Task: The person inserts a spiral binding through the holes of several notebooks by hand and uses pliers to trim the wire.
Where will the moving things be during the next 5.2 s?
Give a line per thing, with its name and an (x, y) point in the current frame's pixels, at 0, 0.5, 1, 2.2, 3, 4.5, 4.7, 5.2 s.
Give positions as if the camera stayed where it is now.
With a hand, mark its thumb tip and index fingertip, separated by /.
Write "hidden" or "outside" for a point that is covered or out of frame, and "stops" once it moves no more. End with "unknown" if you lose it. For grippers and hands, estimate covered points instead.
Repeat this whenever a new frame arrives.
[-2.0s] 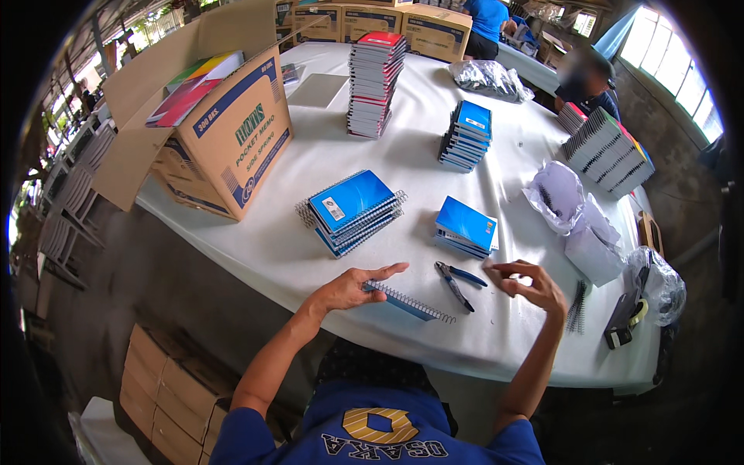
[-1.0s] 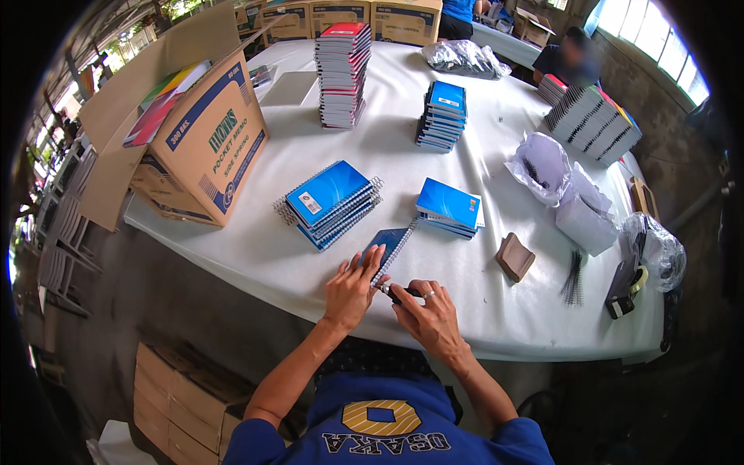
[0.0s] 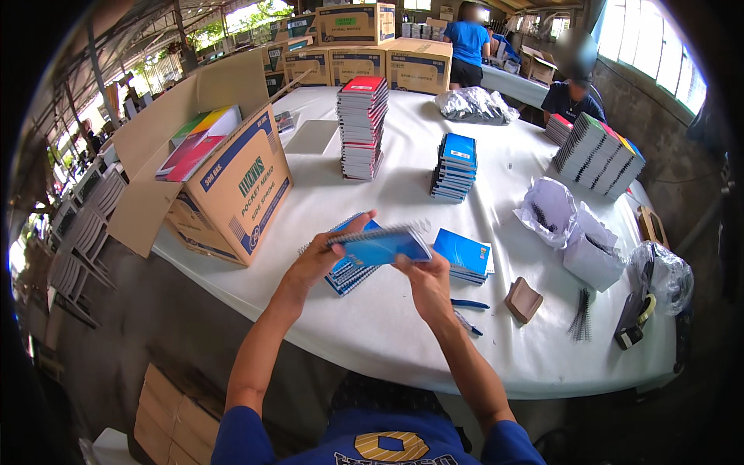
blue notebook: (380, 245) (342, 241) (352, 236) stops
blue notebook: (463, 251) (463, 251) (464, 252) (418, 321) (403, 325) (415, 326) stops
spiral wire coil: hidden hidden hidden hidden hidden (467, 323) (456, 325) (448, 328)
left hand: (338, 245)/(365, 212) (344, 235)/(349, 216) (364, 222)/(363, 191) (390, 324)/(402, 300) (396, 329)/(365, 278) (423, 331)/(430, 302) stops
right hand: (391, 265)/(397, 237) (435, 237)/(434, 229) (483, 253)/(495, 256) (430, 329)/(448, 298) (411, 331)/(419, 319) (461, 323)/(456, 310) (446, 329)/(440, 317) (445, 329)/(449, 320)

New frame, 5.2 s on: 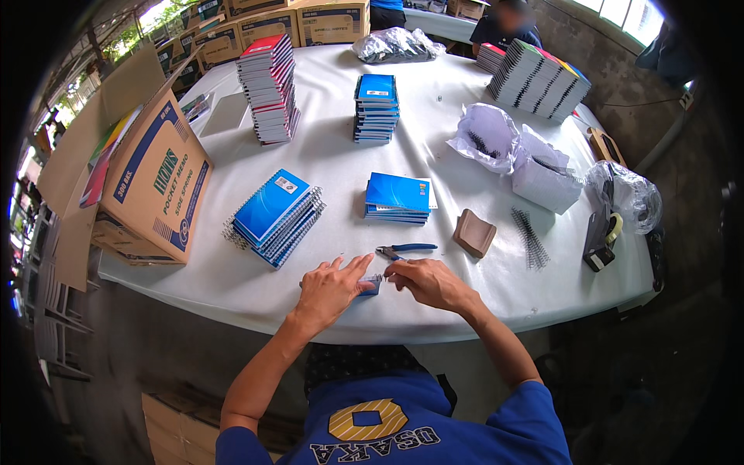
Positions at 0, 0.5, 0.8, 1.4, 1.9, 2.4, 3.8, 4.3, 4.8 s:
blue-handled pliers: (401, 252) (401, 252) (401, 252) (401, 252) hidden hidden (394, 252) (352, 298) (398, 263)
brown pad: (474, 232) (474, 232) (458, 236) (377, 276) (368, 269) (371, 256) (468, 231) stops
blue notebook: (351, 285) (341, 291) (344, 297) (341, 292) (360, 281) (352, 277) (335, 258) (337, 258) (325, 229)
spiral wire coil: (395, 278) (411, 288) (401, 307) (399, 290) (397, 274) (387, 272) (348, 263) (351, 254) (338, 233)
left hand: (369, 288)/(372, 253) (372, 301)/(381, 277) (373, 309)/(384, 271) (360, 299)/(356, 250) (356, 285)/(350, 239) (351, 281)/(316, 221) (351, 284)/(337, 247) (349, 280)/(335, 250) (329, 260)/(326, 221)
right hand: (393, 280)/(395, 269) (426, 270)/(427, 255) (458, 254)/(452, 240) (400, 280)/(380, 271) (391, 267)/(378, 263) (392, 253)/(376, 250) (408, 270)/(402, 245) (365, 310)/(355, 287) (403, 270)/(398, 257)

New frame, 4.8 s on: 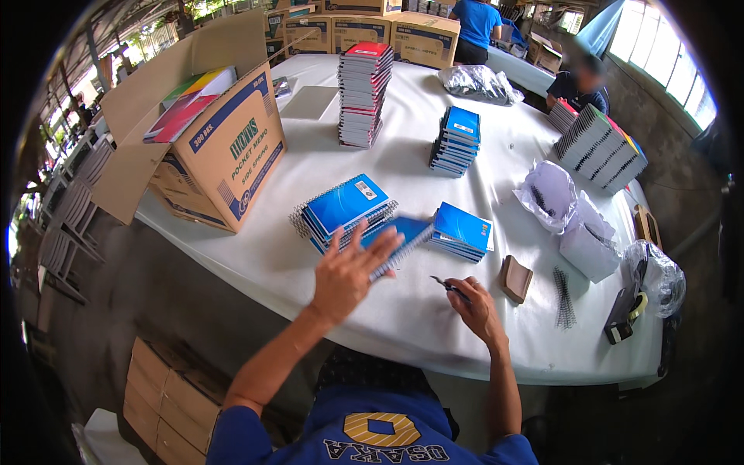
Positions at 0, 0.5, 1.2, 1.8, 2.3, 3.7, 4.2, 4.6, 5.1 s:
brown pad: (515, 279) (515, 279) (515, 279) (515, 279) (515, 279) (515, 279) (515, 279) (515, 279) (497, 280)
blue notebook: (393, 242) (349, 198) stops
blue notebook: (463, 227) (463, 227) (428, 238) (398, 293) (397, 298) (401, 299) (399, 298) (396, 299) (394, 309)
spiral wire coil: (405, 249) (364, 212) hidden hidden hidden hidden hidden hidden hidden
spiral wire coil: hidden hidden hidden hidden hidden (456, 302) (449, 303) (447, 307) (445, 327)
left hand: (388, 272)/(397, 235) (339, 255)/(351, 205) (427, 276)/(415, 254) (389, 294)/(371, 241) (387, 305)/(360, 248) (420, 305)/(431, 276) (417, 305)/(433, 275) (422, 312)/(436, 286) (416, 325)/(439, 285)
right hand: (447, 299)/(446, 285) (481, 240)/(489, 236) (445, 267)/(448, 274) (409, 303)/(418, 291) (406, 306)/(414, 295) (441, 307)/(439, 292) (442, 307)/(441, 296) (442, 312)/(442, 301) (495, 295)/(487, 274)

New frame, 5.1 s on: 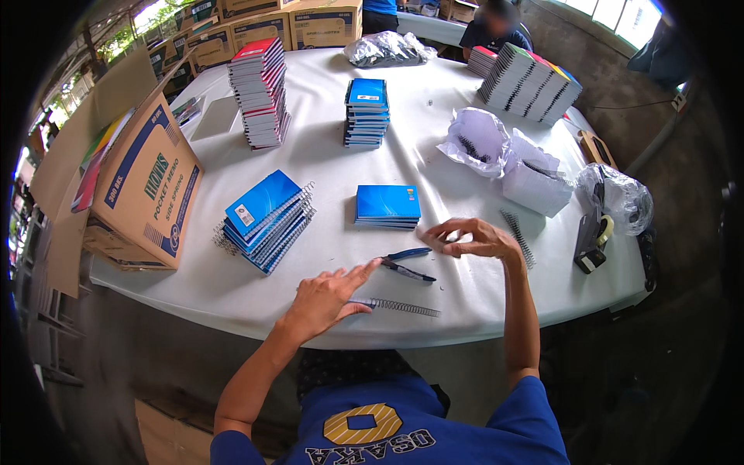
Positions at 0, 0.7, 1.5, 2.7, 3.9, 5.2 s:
blue-handled pliers: (402, 262) (402, 262) (402, 262) (402, 262) (378, 285) (405, 262)
brown pad: (442, 243) (383, 279) (361, 272) (461, 237) stops
blue notebook: (339, 301) (345, 295) (334, 292) (339, 292) (323, 253) (254, 205)
spiral wire coil: (399, 306) (402, 300) (371, 294) (358, 280) (343, 254) hidden
left hand: (368, 311)/(380, 264) (357, 301)/(361, 246) (342, 296)/(321, 235) (329, 293)/(340, 264) (336, 272)/(325, 239) (267, 197)/(270, 181)
right hand: (443, 260)/(431, 239) (392, 285)/(371, 274) (377, 276)/(359, 269) (459, 251)/(459, 231) (386, 288)/(376, 281) (301, 191)/(302, 190)

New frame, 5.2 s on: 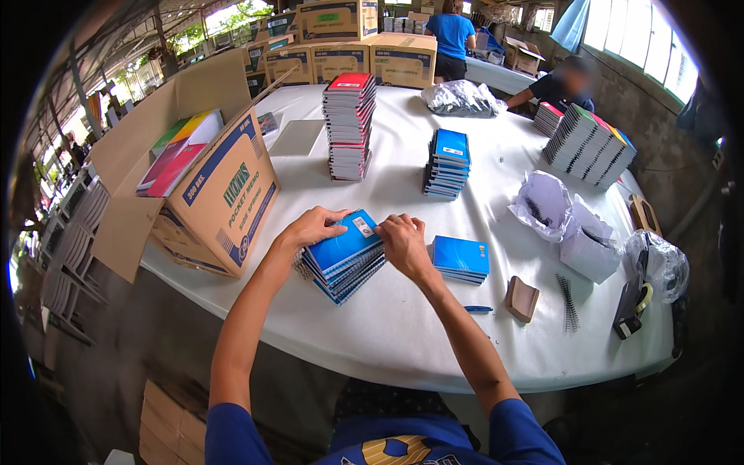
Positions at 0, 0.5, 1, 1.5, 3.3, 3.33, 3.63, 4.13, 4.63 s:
brown pad: (521, 299) (521, 299) (521, 299) (521, 299) (521, 299) (521, 299) (521, 299) (521, 299) (464, 334)
blue notebook: (460, 255) (461, 254) (449, 258) (416, 328) (415, 331) (414, 330) (415, 330) (408, 341) (418, 339)
spiral wire coil: hidden hidden hidden hidden (466, 329) (466, 329) (459, 333) (458, 362) (476, 356)
left hand: (347, 231)/(350, 216) (349, 225)/(351, 192) (446, 302)/(422, 268) (391, 337)/(402, 302) (434, 337)/(441, 309) (434, 338)/(441, 308) (433, 336)/(444, 309) (433, 361)/(450, 338) (422, 348)/(439, 301)
right hand: (381, 232)/(381, 231) (478, 254)/(495, 256) (459, 284)/(457, 287) (425, 332)/(429, 324) (456, 331)/(453, 326) (457, 330)/(454, 325) (455, 335)/(458, 324) (500, 328)/(501, 304) (468, 339)/(451, 331)

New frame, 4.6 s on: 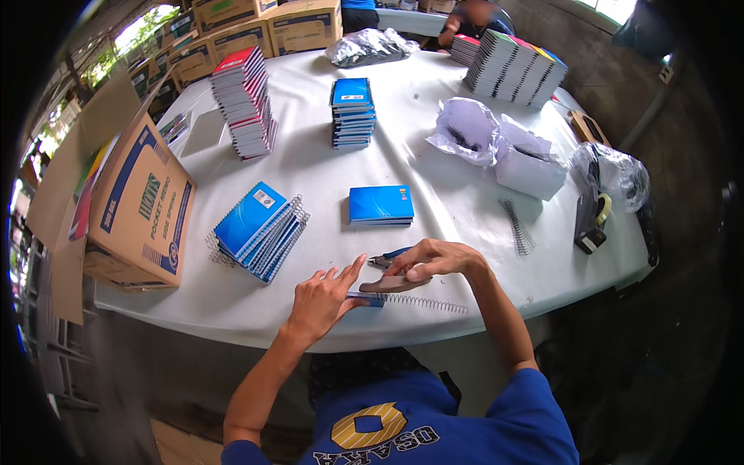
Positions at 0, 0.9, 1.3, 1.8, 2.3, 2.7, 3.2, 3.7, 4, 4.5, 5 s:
blue-handled pliers: (389, 259) (389, 259) (389, 259) (389, 259) (389, 259) (398, 255) (359, 296) (400, 259) stops
brown pad: (394, 282) (382, 280) (375, 273) (365, 280) (431, 238) (475, 226) stops
blue notebook: (352, 299) (353, 295) (354, 293) (359, 296) (361, 297) (344, 257) (342, 255) (262, 203) (255, 213) stops
blue notebook: (380, 202) (380, 202) (380, 202) (380, 202) (380, 202) (380, 202) (380, 202) (380, 202) (380, 202) (374, 198) (368, 281)
spiral wire coil: (421, 302) (398, 293) (387, 291) (374, 292) (368, 288) (354, 260) (351, 254) (267, 202) hidden hidden hidden
left hand: (363, 306)/(364, 253) (354, 306)/(351, 251) (352, 296)/(322, 235) (350, 297)/(321, 241) (340, 299)/(340, 261) (349, 281)/(335, 251) (347, 278)/(334, 252) (260, 242)/(252, 200) (269, 262)/(264, 217) (366, 267)/(342, 236) (347, 291)/(349, 251)
right hand: (403, 286)/(387, 282) (390, 286)/(372, 277) (382, 276)/(363, 270) (378, 275)/(360, 272) (433, 248)/(424, 236) (404, 270)/(397, 249) (368, 306)/(359, 286) (402, 267)/(397, 249) (411, 206)/(424, 201) (395, 217)/(400, 223) (372, 284)/(376, 265)

